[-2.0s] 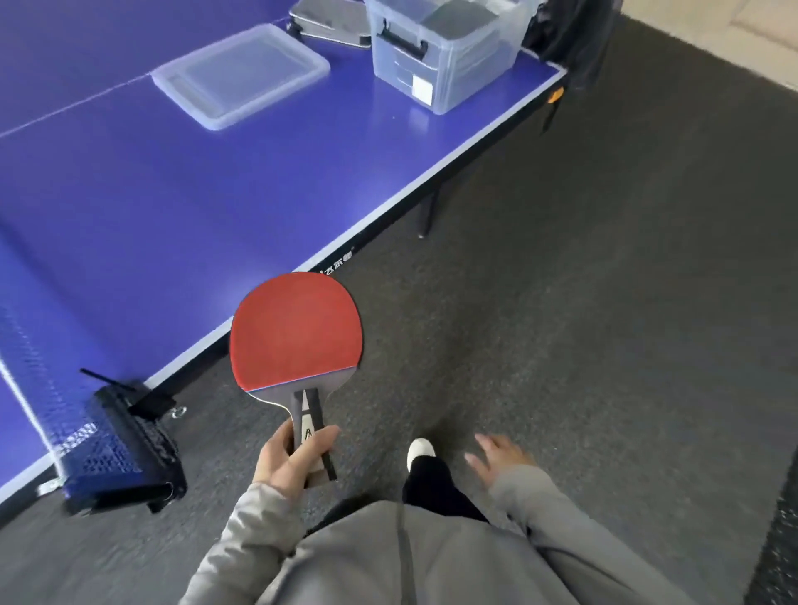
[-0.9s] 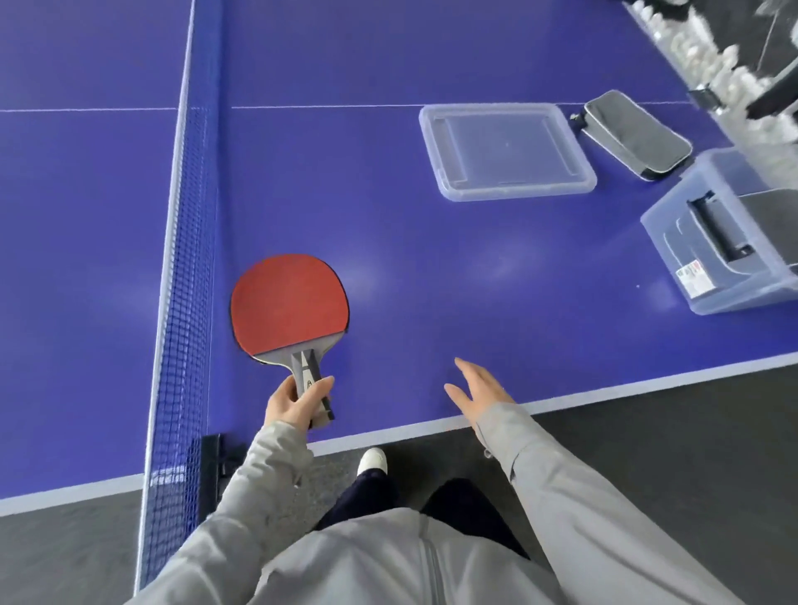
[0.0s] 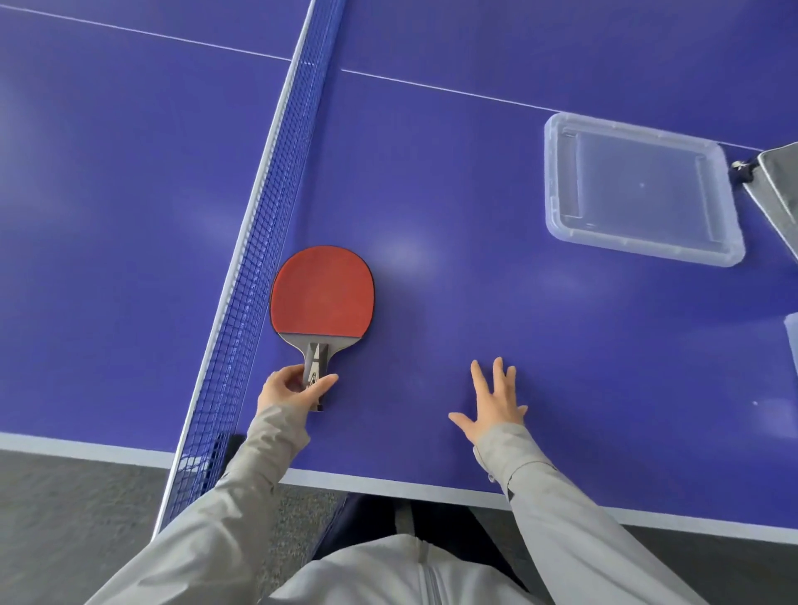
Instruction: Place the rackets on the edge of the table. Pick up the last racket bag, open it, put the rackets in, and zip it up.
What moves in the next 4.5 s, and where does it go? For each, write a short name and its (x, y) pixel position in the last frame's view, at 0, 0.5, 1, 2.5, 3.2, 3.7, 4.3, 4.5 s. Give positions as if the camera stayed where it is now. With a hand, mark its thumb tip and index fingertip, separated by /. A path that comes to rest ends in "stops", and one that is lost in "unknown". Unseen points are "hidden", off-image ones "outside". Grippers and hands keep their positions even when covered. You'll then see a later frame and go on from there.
pair of red table tennis rackets: (322, 307) (319, 308) (303, 302) stops
gray zippered racket bag: (779, 190) (779, 190) (779, 190) (779, 190) (779, 190) (792, 205) outside outside
left hand: (340, 377)/(319, 373) (330, 381)/(307, 376) (382, 400)/(325, 357) outside outside outside outside outside
right hand: (454, 412)/(477, 362) (454, 413)/(478, 360) (500, 417)/(523, 376) outside outside outside outside outside

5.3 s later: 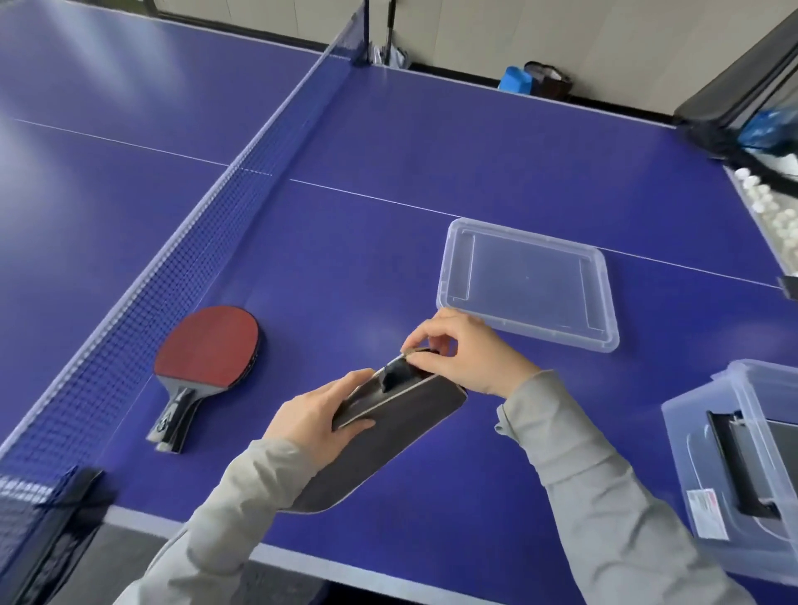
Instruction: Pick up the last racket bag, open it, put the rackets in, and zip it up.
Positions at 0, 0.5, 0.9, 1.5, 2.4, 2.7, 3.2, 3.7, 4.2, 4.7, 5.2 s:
gray zippered racket bag: (374, 430) (387, 419) (356, 352) (382, 345) (456, 400) (451, 412) (429, 406) (393, 427) stops
left hand: (375, 410)/(374, 361) (366, 388)/(354, 345) (306, 324)/(287, 320) (337, 337)/(309, 351) (477, 406)/(466, 369) (453, 410)/(456, 378) (400, 396)/(418, 379) (294, 418)/(293, 395) (290, 452)/(280, 407) (202, 420)/(167, 414) (210, 417)/(188, 423)
right hand: (406, 353)/(404, 355) (511, 373)/(511, 377) (454, 429)/(458, 433) (406, 449)/(402, 468) (453, 459)/(461, 410) (460, 459)/(453, 417) (463, 457)/(443, 408) (491, 484)/(487, 444) (461, 490)/(493, 445) (456, 499)/(492, 454) (456, 500)/(494, 451)

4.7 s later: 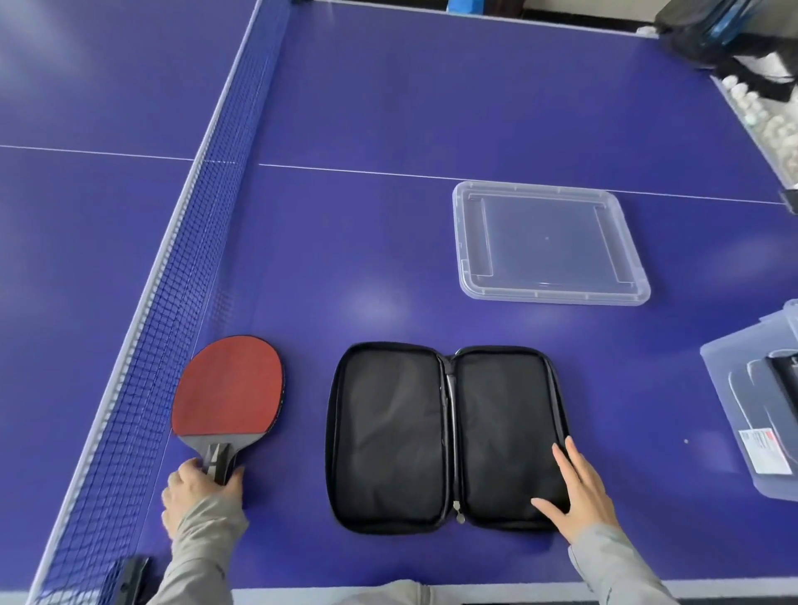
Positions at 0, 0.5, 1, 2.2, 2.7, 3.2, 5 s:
pair of red table tennis rackets: (227, 402) (242, 403) (466, 408) (526, 417) (526, 417) hidden hidden
gray zippered racket bag: (449, 437) (449, 437) (449, 437) (440, 433) (529, 441) (520, 440) (538, 385)
left hand: (244, 470)/(202, 472) (254, 468)/(232, 481) (473, 476)/(453, 481) (365, 486)/(317, 487) (515, 547)/(509, 477) (507, 444)/(453, 423) (540, 375)/(474, 397)
right hand: (531, 492)/(558, 438) (532, 493)/(560, 435) (555, 521)/(565, 447) (563, 512)/(571, 445) (590, 457)/(589, 429) (572, 443)/(580, 436) (632, 475)/(626, 490)

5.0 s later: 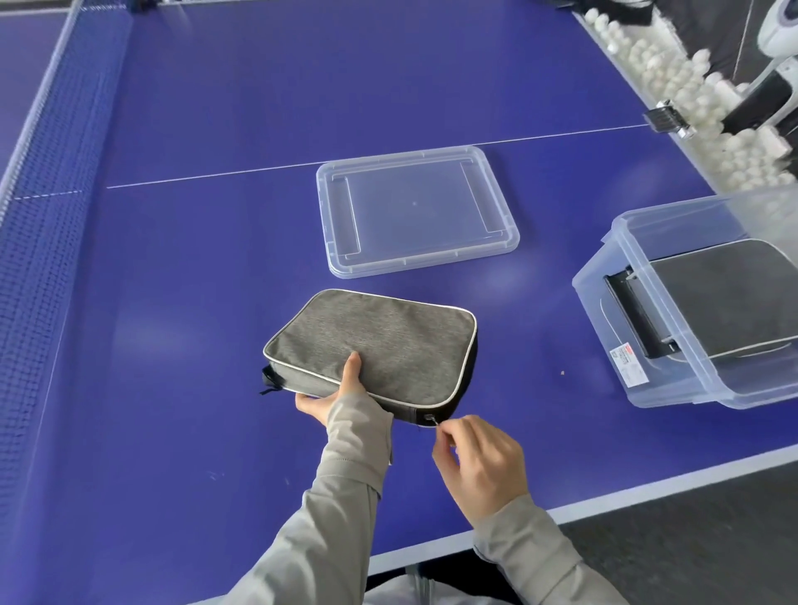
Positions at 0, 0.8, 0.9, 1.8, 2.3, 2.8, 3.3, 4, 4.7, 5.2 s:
gray zippered racket bag: (373, 352) (387, 376) (400, 393) (364, 424) (328, 354) (391, 365) (564, 420) (785, 402) (774, 266) (723, 290)
left hand: (357, 342)/(317, 378) (356, 376)/(326, 336) (365, 390)/(340, 336) (360, 425)/(351, 348) (311, 373)/(303, 368) (290, 378)/(317, 383) (480, 453)/(446, 377) (694, 423)/(660, 372) (770, 309)/(725, 264) (742, 316)/(679, 293)
right hand: (452, 419)/(453, 436) (485, 369)/(482, 369) (482, 348)/(481, 348) (410, 320)/(409, 306) (392, 376)/(412, 365) (471, 391)/(490, 374) (738, 467)/(693, 427) outside outside outside

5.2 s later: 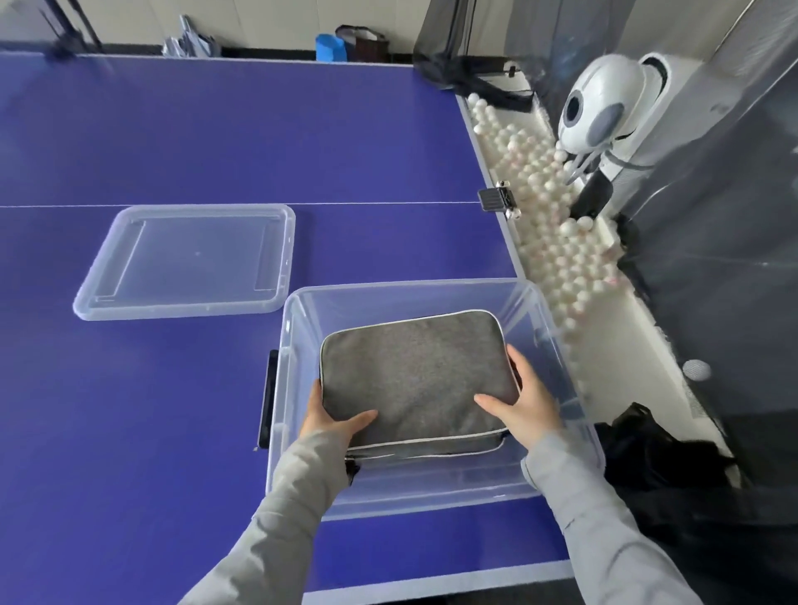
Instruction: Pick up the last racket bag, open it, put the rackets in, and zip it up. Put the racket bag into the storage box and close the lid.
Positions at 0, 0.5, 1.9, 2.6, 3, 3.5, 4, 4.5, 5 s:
clear plastic box lid: (191, 259) (191, 259) (192, 258) (180, 229) (311, 281) (429, 386) stops
left hand: (381, 413)/(344, 380) (389, 402)/(341, 378) (108, 285)/(82, 292) (93, 261)/(69, 277) (183, 313)/(160, 322) (281, 439)/(269, 427) (290, 439)/(247, 419) (315, 412)/(278, 414) (316, 417)/(275, 404)
right hand: (475, 397)/(499, 345) (476, 402)/(501, 356) (270, 280)/(298, 283) (262, 230)/(295, 223) (434, 304)/(465, 286) (561, 425)/(588, 392) (560, 434)/(587, 402) (543, 384)/(567, 385) (543, 389)/(579, 371)

